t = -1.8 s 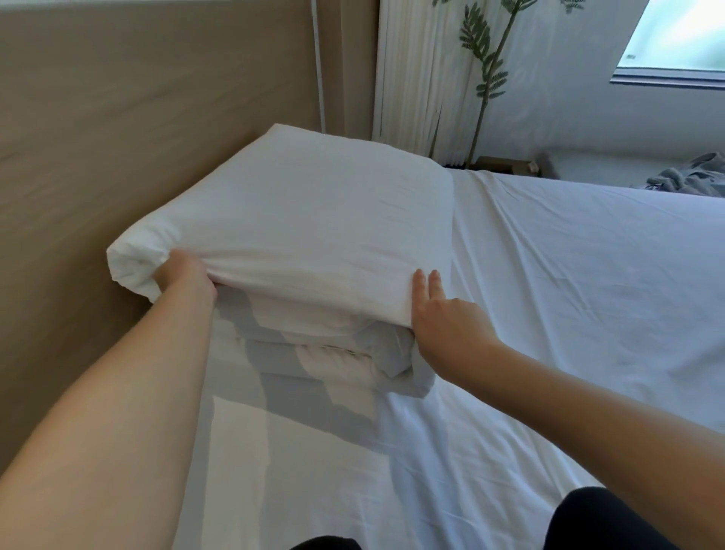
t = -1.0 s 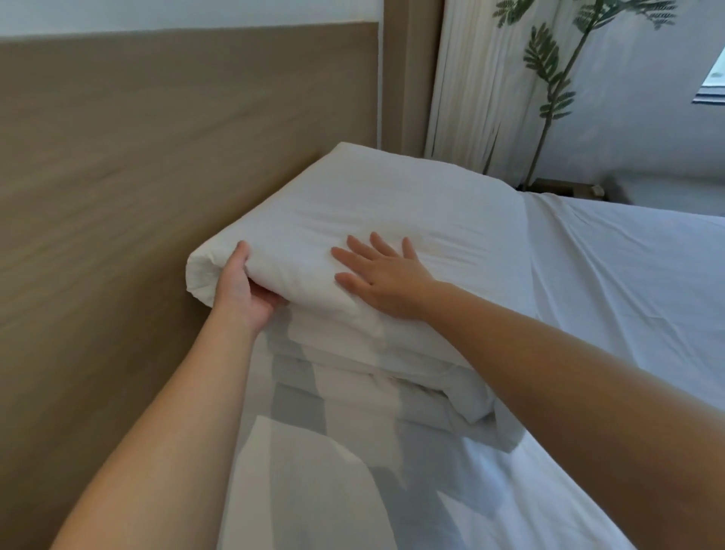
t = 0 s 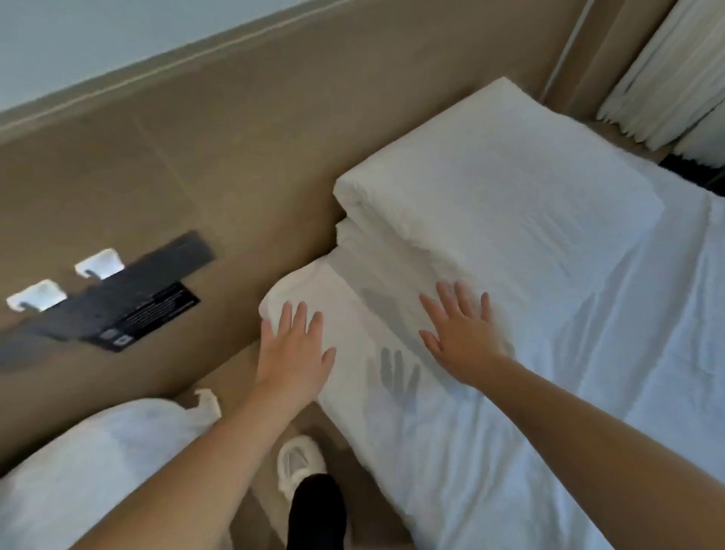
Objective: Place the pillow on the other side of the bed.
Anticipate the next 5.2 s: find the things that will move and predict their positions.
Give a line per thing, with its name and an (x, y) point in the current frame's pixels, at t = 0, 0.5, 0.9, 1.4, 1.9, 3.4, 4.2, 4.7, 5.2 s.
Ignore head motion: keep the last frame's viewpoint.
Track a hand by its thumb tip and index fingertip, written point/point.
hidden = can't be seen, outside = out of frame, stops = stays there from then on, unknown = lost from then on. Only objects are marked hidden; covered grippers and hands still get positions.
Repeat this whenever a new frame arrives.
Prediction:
white pillow: hidden hidden hidden hidden hidden (474, 172) (450, 191) (431, 191) (431, 191)
left hand: (334, 339)/(319, 304) outside unknown
right hand: (422, 326)/(425, 290) outside outside unknown

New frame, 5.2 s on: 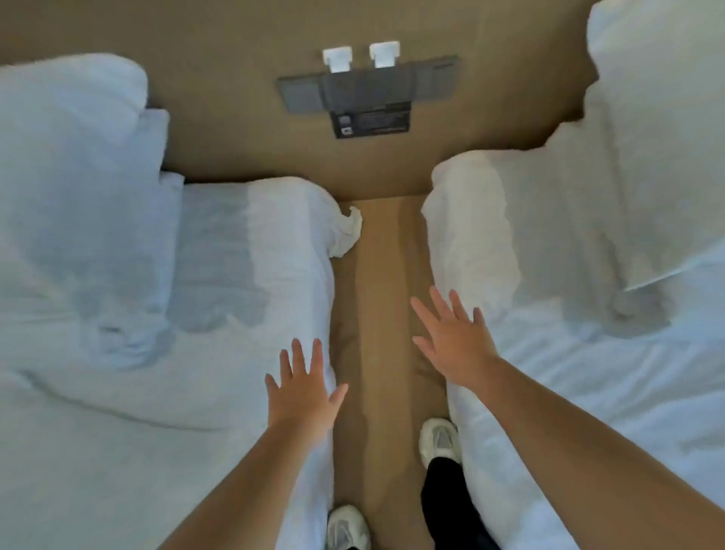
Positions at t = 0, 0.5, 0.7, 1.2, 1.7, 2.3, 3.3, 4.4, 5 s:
white pillow: (102, 476) (102, 476) (111, 520) (123, 516) (139, 529) outside outside outside outside
left hand: (341, 377)/(313, 335) outside outside outside outside outside unknown
right hand: (415, 333)/(416, 294) (135, 532)/(142, 478) (91, 529)/(134, 454) (102, 510)/(147, 451) (104, 527)/(156, 472) outside unknown

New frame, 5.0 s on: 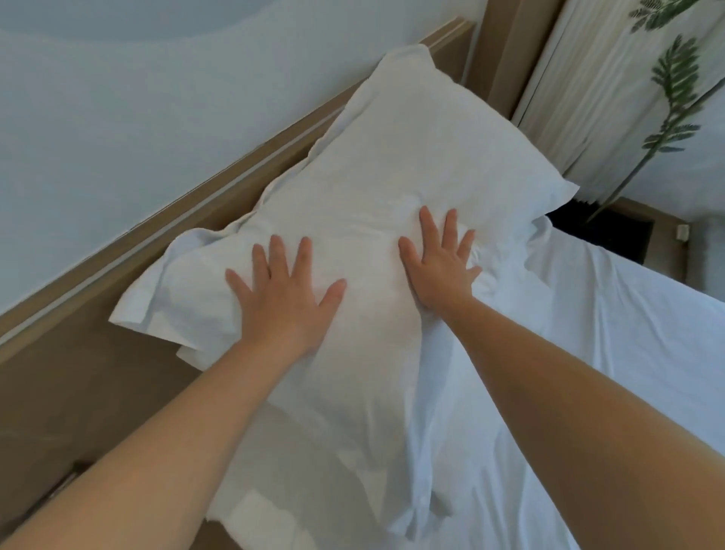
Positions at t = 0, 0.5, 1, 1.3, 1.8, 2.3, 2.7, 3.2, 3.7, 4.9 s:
folded white quilt: (476, 397) (476, 397) (470, 392) (459, 386) (444, 386) (474, 307) (472, 296) (477, 297) (463, 326) (454, 372)
white pillow: (357, 249) (344, 272) (548, 276) stops
left hand: (339, 274)/(301, 234) (462, 378)/(460, 330) (480, 416)/(464, 378) (494, 403)/(485, 358) (507, 354)/(506, 324) (526, 359)/(550, 338) (520, 332)/(539, 312) (535, 341)/(555, 319) (510, 372)/(530, 350) (492, 437)/(509, 406)
right hand: (404, 238)/(425, 209) (467, 298)/(476, 266) (513, 403)/(525, 392) (502, 411)/(513, 394) (509, 368)/(519, 353) (555, 399)/(569, 379) (554, 396)/(567, 378) (552, 396)/(566, 377) (553, 395)/(569, 376) (545, 428)/(558, 408)

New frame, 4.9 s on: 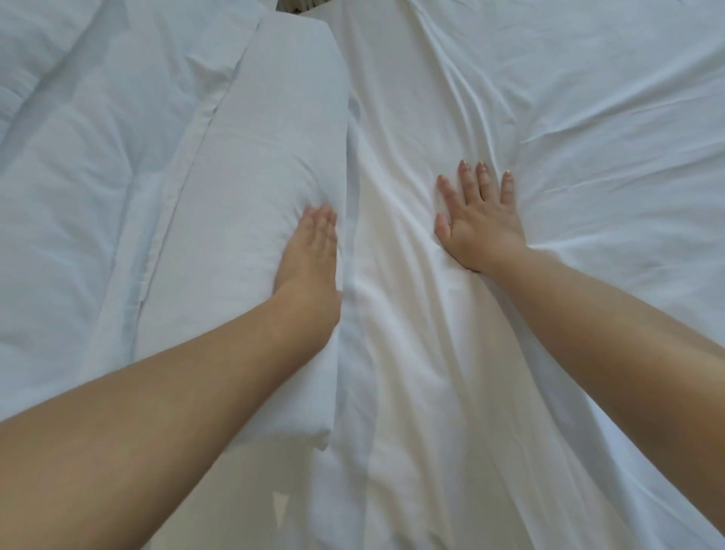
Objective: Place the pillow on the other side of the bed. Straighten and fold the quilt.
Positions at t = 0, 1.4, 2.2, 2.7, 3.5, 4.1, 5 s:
folded white quilt: (244, 227) (269, 239) (269, 239) (269, 239) hidden hidden hidden
left hand: (353, 275)/(344, 211) (376, 471)/(311, 399) outside unknown
right hand: (442, 213)/(447, 175) (446, 269)/(449, 228) (436, 490)/(394, 431) unknown

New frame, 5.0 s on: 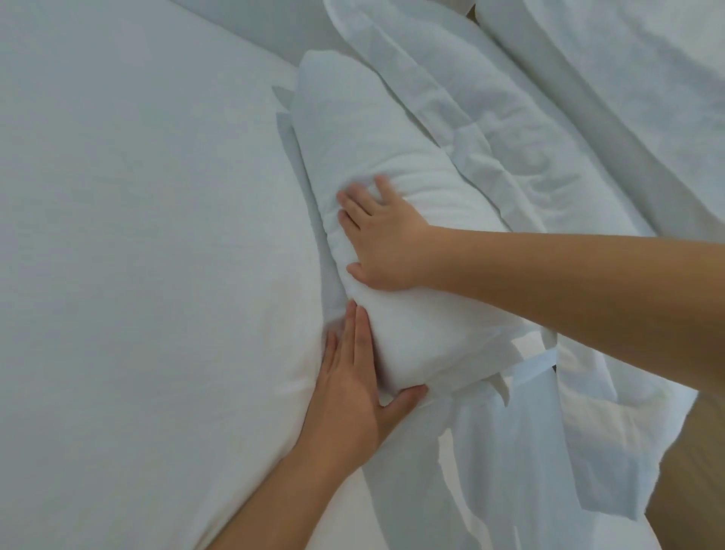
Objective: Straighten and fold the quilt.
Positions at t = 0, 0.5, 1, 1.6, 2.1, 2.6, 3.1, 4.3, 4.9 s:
rolled white quilt: (402, 232) (412, 235) (398, 231) (373, 205) (377, 178) (424, 213) (437, 223) (420, 221) (418, 214)
left hand: (425, 383)/(357, 306) (329, 248)/(306, 219) (295, 200)/(259, 158) (278, 174)/(247, 135) (273, 174)/(241, 134) (273, 231)/(243, 202) (282, 281)/(244, 248) (287, 301)/(250, 251) (281, 202)/(238, 162)
right hand: (345, 255)/(338, 199) (317, 180)/(312, 132) (306, 150)/(302, 110) (295, 125)/(293, 91) (298, 135)/(293, 104) (312, 176)/(307, 132) (324, 216)/(317, 166) (410, 355)/(372, 354) (341, 227)/(315, 221)

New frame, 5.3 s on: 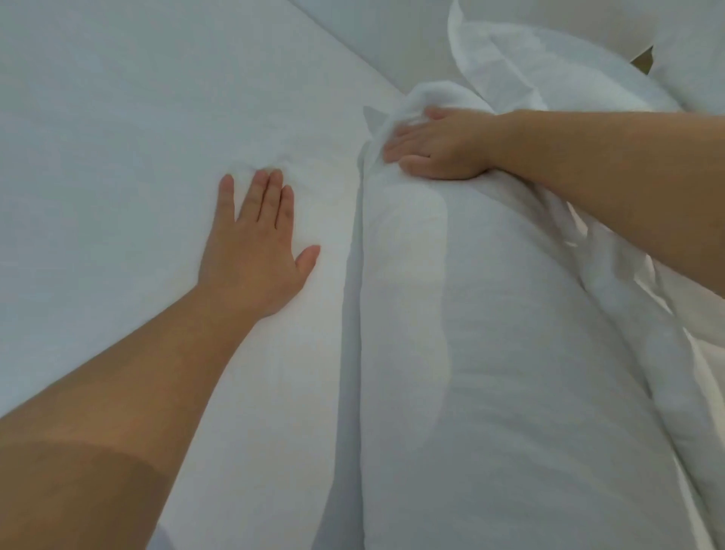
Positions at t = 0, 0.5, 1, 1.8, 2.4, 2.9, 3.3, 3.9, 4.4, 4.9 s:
rolled white quilt: (487, 318) (473, 314) (482, 331) (584, 467) outside (609, 527) outside (609, 528) (550, 449) (524, 412)
left hand: (312, 238)/(280, 180) (446, 258)/(406, 217) (496, 411)/(415, 328) outside outside outside outside outside outside/(465, 466) (475, 459)/(415, 383)
right hand: (402, 158)/(386, 154) (399, 149)/(388, 140) (424, 150)/(444, 112) outside outside outside outside outside outside outside

